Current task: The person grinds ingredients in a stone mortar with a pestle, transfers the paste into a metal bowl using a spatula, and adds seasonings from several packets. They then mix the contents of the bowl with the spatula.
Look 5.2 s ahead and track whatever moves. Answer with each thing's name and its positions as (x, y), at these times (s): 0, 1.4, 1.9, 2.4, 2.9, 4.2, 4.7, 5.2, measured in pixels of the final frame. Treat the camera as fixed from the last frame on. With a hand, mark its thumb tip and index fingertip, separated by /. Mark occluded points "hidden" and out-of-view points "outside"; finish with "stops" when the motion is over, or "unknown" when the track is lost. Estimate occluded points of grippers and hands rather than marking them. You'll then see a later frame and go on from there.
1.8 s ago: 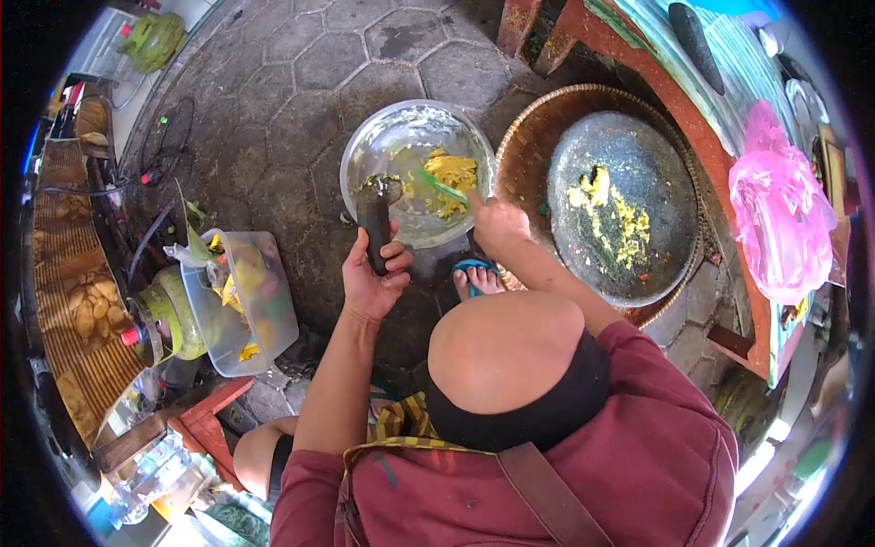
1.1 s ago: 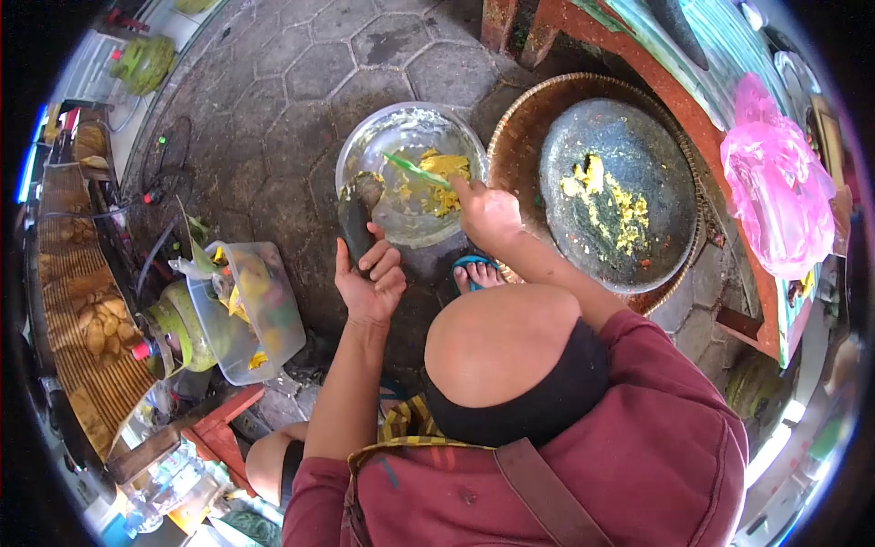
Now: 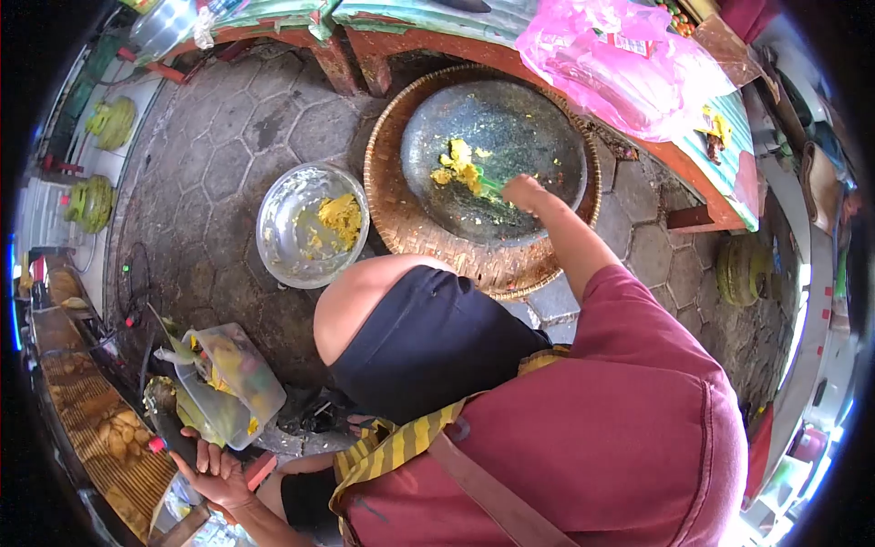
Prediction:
dark stone pestle: (170, 421) (185, 469) (190, 483) (192, 494) (194, 491) (191, 474) (189, 474) (192, 483)
green plastic spatula: (489, 189) (548, 158) (455, 184) (336, 213) (320, 215) (482, 155) (480, 160) (429, 166)
left hand: (173, 451)/(186, 430) (190, 491)/(196, 474) (196, 505)/(203, 487) (197, 514)/(200, 495) (199, 507)/(203, 490) (195, 492)/(202, 477) (193, 493)/(201, 476) (197, 501)/(205, 484)
right hand: (512, 195)/(514, 191) (556, 171)/(553, 174) (473, 194)/(471, 196) (365, 220)/(357, 211) (353, 221)/(338, 209) (508, 172)/(509, 167) (499, 181)/(496, 181) (452, 184)/(446, 183)

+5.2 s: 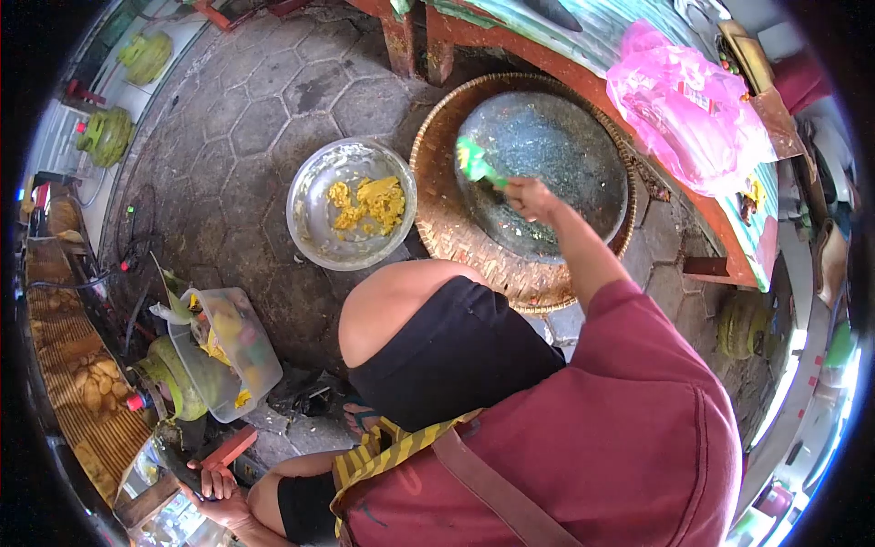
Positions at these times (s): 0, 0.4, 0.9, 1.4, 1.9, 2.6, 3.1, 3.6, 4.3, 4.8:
dark stone pestle: (175, 458) (176, 452) (246, 264) (547, 197) (549, 227) hidden hidden hidden hidden hidden
green plastic spatula: (481, 167) (377, 206) (398, 215) stops
left hand: (179, 478)/(189, 461) (176, 474)/(186, 456) (258, 292)/(275, 285) (334, 314)/(338, 285) (212, 470)/(203, 446) (278, 514)/(278, 492) (250, 525)/(248, 505) outside/(317, 527) outside outside
right hand: (504, 191)/(496, 188) (404, 218)/(405, 217) (333, 259)/(327, 249) (546, 221)/(555, 215) (564, 255)/(568, 232) (449, 336)/(457, 308) (274, 275)/(291, 268) (263, 395)/(279, 384) (263, 433)/(267, 422) (255, 364)/(276, 354)

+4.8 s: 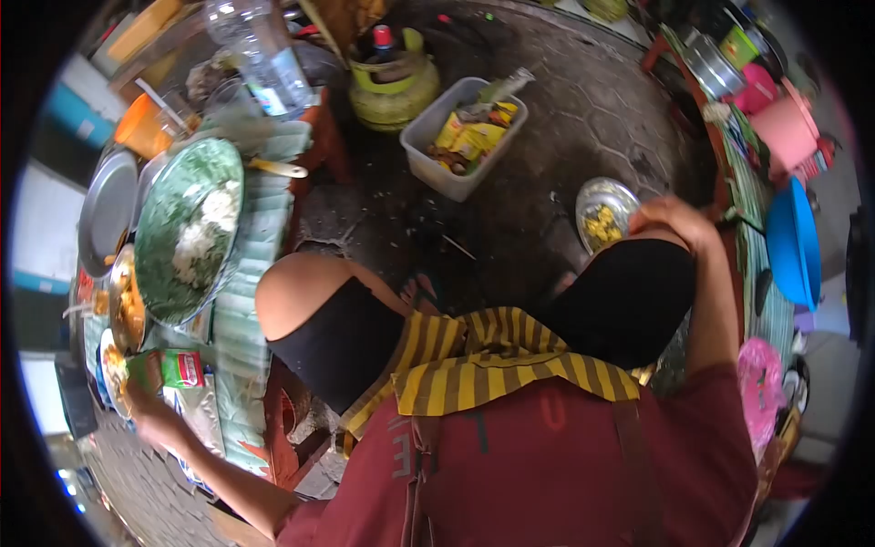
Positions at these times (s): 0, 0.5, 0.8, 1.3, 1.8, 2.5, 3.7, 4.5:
round metal bowl: (607, 216) (611, 226) (608, 229) (532, 210) stops
strip of green seasoning sachets: (165, 369) (370, 110) (394, 122) (387, 131) (416, 135) (498, 134) (516, 196) (533, 206)
left hand: (136, 387)/(131, 379) (319, 63)/(316, 59) (360, 81)/(366, 87) (345, 87)/(350, 93) (373, 90)/(382, 94) (487, 109)/(475, 116) (521, 168)/(517, 168) (520, 181)/(514, 184)
right hand: (643, 205)/(636, 216) (574, 216)/(582, 204) (577, 226)/(581, 222) (522, 159)/(532, 162) (459, 159)/(465, 157) (530, 117)/(531, 119) (533, 170)/(529, 169) (550, 183)/(549, 183)

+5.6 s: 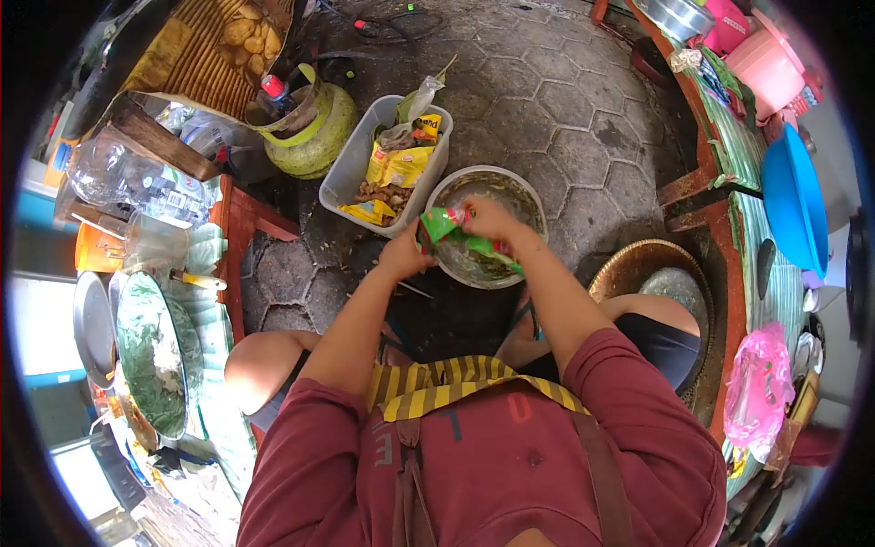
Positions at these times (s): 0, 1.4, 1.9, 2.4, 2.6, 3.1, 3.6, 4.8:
strip of green seasoning sachets: (455, 228) (384, 190) (414, 216) (484, 138) (467, 159) (399, 159) (389, 183) (389, 183)
single green seasoning sachet: hidden hidden hidden (497, 169) (495, 172) (496, 176) (475, 189) (559, 542)
green and red seasoning sachet: hidden hidden hidden (386, 184) (388, 198) (374, 209) stops
left hand: (432, 264)/(420, 221) (352, 182)/(350, 170) (375, 186)/(372, 180) (348, 167)/(348, 156) (369, 160)/(374, 147) (397, 170)/(393, 177) (447, 184)/(444, 169) outside
right hand: (469, 225)/(464, 204) (392, 220)/(390, 159) (408, 202)/(420, 207) (489, 110)/(486, 119) (479, 124)/(479, 124) (498, 132)/(491, 134) (497, 145)/(489, 147) outside

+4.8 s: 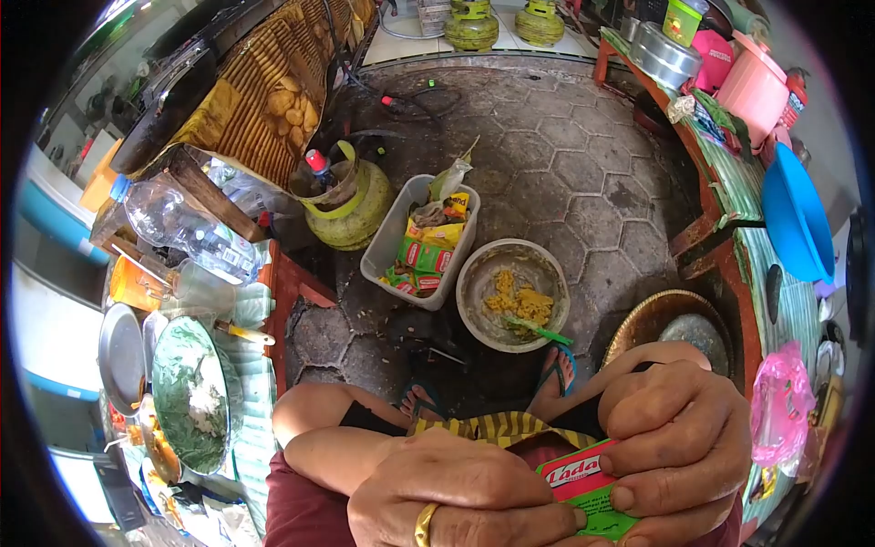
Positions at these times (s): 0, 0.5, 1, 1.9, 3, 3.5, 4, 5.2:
single green seasoning sachet: (591, 490) (611, 519) (518, 290) (518, 285) (533, 299) (520, 251) (499, 293) (443, 347)
left hand: (567, 536)/(592, 543) (580, 522)/(584, 528) (506, 272)/(508, 277) (480, 302)/(478, 296) (423, 361)/(406, 364) (426, 357)/(421, 355) (424, 352)/(417, 342) (411, 359)/(383, 345)
right hand: (622, 524)/(619, 529) (594, 533)/(617, 529) (513, 267)/(520, 273) (521, 285)/(518, 275) (534, 292)/(544, 290) (541, 284)/(542, 279) (509, 292)/(513, 287) (429, 260)/(425, 256)

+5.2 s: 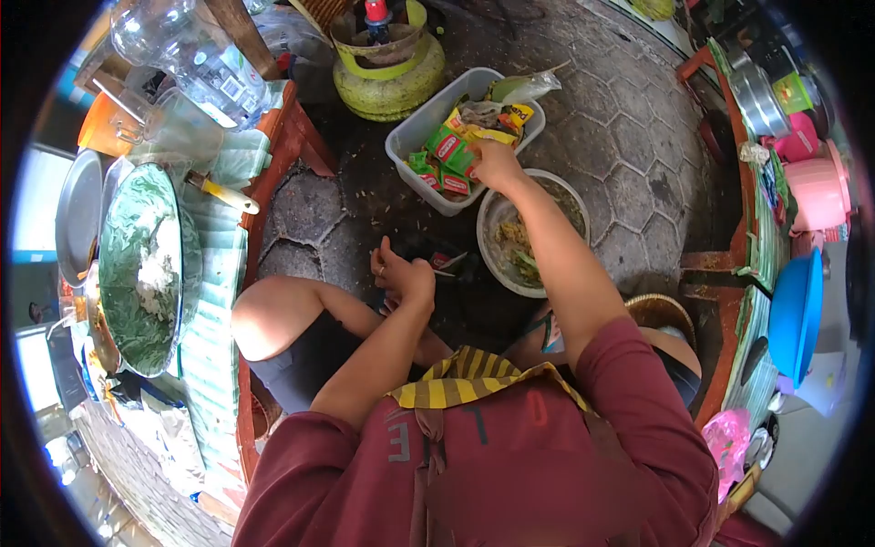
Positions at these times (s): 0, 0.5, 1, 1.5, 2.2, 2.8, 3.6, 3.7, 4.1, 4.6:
strip of green seasoning sachets: (453, 150) (453, 152) (531, 238) (533, 226) (526, 229) (502, 249) (486, 276) (490, 268) (492, 266) (497, 262)
left hand: (414, 267)/(386, 241) (435, 202)/(432, 154) (539, 235)/(526, 221) (544, 218)/(533, 211) (539, 224)/(527, 217) (540, 235)/(526, 233) (509, 256)/(501, 260) (509, 251)/(502, 255) stops
right hand: (474, 162)/(468, 156) (476, 151)/(469, 147) (547, 224)/(545, 219) (547, 206)/(544, 206) (543, 212)/(543, 214) (566, 222)/(563, 221) (584, 239)/(584, 238) (578, 231)/(578, 230) (568, 215)/(569, 214) (564, 217)/(565, 215)

